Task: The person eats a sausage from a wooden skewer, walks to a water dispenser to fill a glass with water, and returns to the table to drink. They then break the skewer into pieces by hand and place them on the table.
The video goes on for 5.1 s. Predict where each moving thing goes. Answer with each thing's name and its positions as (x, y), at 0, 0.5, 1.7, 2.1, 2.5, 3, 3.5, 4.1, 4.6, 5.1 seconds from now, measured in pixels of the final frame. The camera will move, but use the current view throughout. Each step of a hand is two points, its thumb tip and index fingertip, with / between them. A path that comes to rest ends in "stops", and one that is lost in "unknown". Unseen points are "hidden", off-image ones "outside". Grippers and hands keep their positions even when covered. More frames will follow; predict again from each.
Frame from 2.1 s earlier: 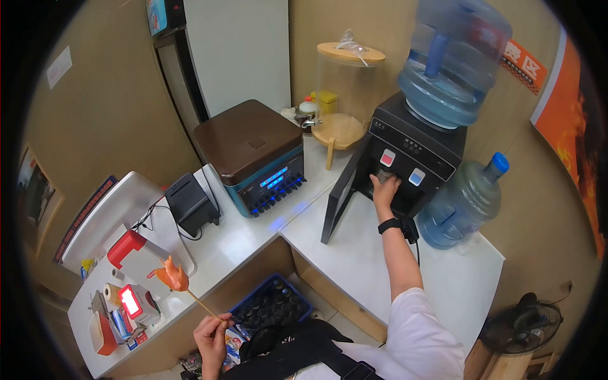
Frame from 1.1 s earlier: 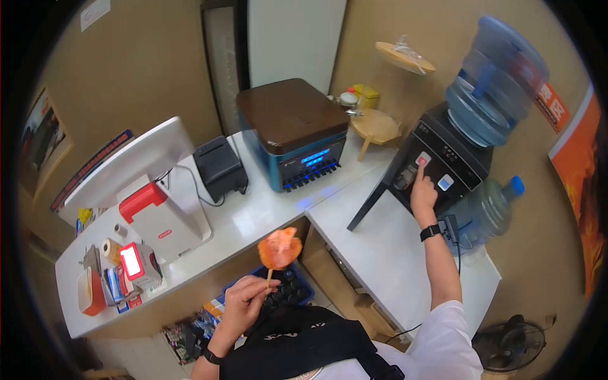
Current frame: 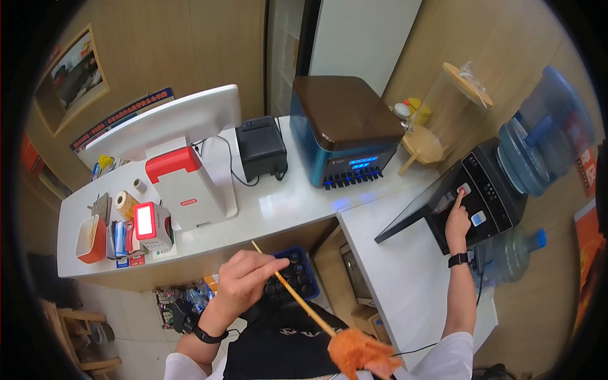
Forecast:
wooden skewer: (306, 307) (291, 326) (329, 230) (300, 245) (280, 228) (286, 235) (299, 230) (328, 250) (345, 249) (357, 256)
clear drinking glass: (444, 202) (444, 202) (444, 202) (444, 202) (444, 202) (444, 209) (455, 227) stops
left hand: (267, 269)/(284, 261) (274, 292)/(290, 286) (300, 290)/(308, 291) (299, 297)/(308, 303) (285, 290)/(288, 303) (280, 290)/(282, 303) (284, 287)/(283, 300) (292, 289)/(295, 300) (306, 284)/(309, 294) (317, 284)/(319, 293)
right hand: (458, 212)/(465, 190) (457, 213)/(464, 190) (464, 212)/(464, 191) (463, 216)/(464, 191) (440, 215)/(446, 218) (435, 207)/(446, 215) (446, 228)/(459, 238) (475, 245)/(488, 222) (474, 240)/(480, 218) (477, 239)/(480, 217)

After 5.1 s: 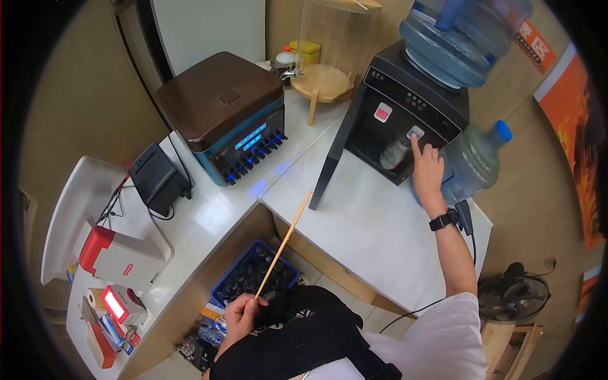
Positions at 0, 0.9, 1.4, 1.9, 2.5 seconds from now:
wooden skewer: (282, 247) (277, 249) (278, 250) (272, 250) (250, 255)
left hand: (253, 298)/(264, 303) (249, 305)/(261, 310) (251, 305)/(262, 310) (248, 308)/(261, 312) (238, 317)/(252, 320)
right hand: (424, 160)/(416, 135) (423, 160)/(417, 135) (423, 160)/(417, 136) (425, 164)/(419, 138) (388, 145)/(411, 148)

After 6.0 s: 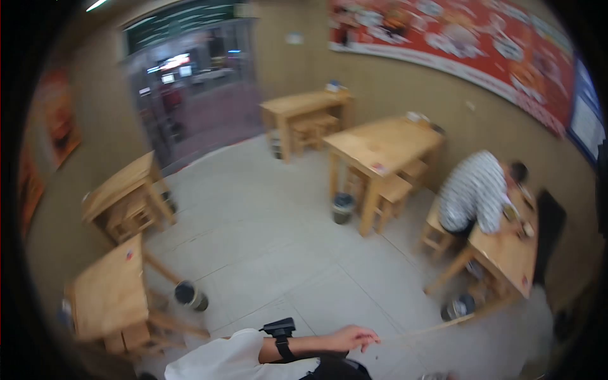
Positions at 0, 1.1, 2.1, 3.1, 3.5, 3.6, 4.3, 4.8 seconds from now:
wooden skewer: (426, 331) (567, 310) (561, 247) (561, 221) (549, 213) (551, 218) (542, 207) (542, 207)
clear drinking glass: (437, 376) (526, 353) (562, 293) (561, 235) (551, 204) (548, 195) (526, 179) (524, 183)
left hand: (380, 336)/(386, 337) (548, 312)/(548, 315) (557, 263)/(557, 265) (560, 236)/(559, 234) (555, 224)/(554, 223) (555, 223)/(553, 221) (552, 212)/(551, 212) (552, 212)/(550, 211)
right hand: (437, 377)/(452, 370) (534, 341)/(537, 344) (565, 289)/(568, 284) (563, 234)/(564, 229) (553, 203)/(553, 199) (550, 194)/(550, 191) (527, 177)/(528, 173) (525, 182)/(526, 177)

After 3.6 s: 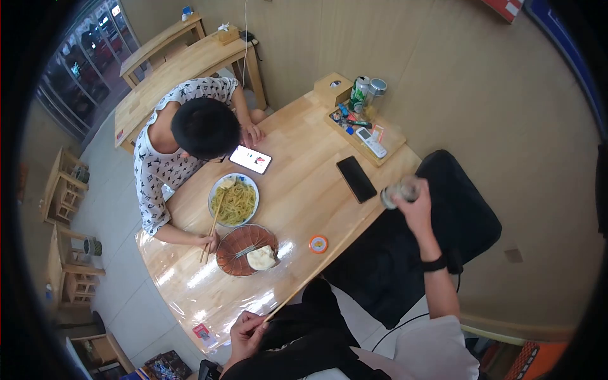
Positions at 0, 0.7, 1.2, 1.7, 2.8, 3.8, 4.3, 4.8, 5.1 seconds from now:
wooden skewer: (293, 294) (307, 236) (313, 233) (252, 214) outside hidden outside outside hidden
clear drinking glass: (400, 193) (387, 116) (384, 123) (380, 126) stops
left hand: (265, 325)/(264, 317) (285, 290)/(286, 283) (290, 287)/(290, 279) (294, 263)/(301, 258) outside outside stops
right hand: (395, 196)/(405, 185) (384, 111)/(395, 102) (383, 121)/(393, 109) (346, 213)/(345, 213) unknown

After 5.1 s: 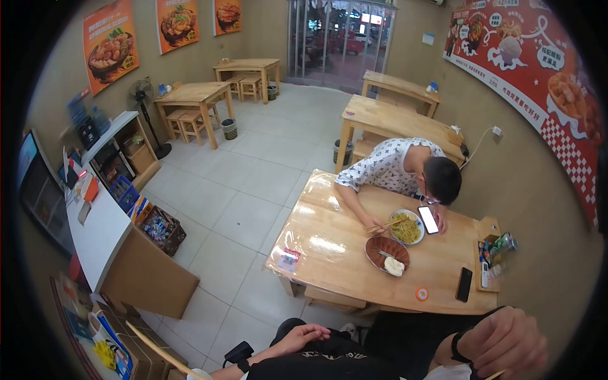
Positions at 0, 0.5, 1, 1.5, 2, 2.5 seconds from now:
wooden skewer: (176, 361) (511, 350) (396, 270) (365, 317) (359, 317) (304, 302)
left hand: (320, 332)/(328, 332) (320, 332)/(329, 333) (319, 324)/(326, 324) (314, 308)/(324, 296) (317, 305)/(324, 303) (295, 278)/(304, 279)
right hand: (536, 359)/(500, 372) (560, 301)/(544, 318) (501, 288)/(484, 298) (406, 311)/(389, 324) (372, 323)/(368, 324) (305, 317)/(302, 311)

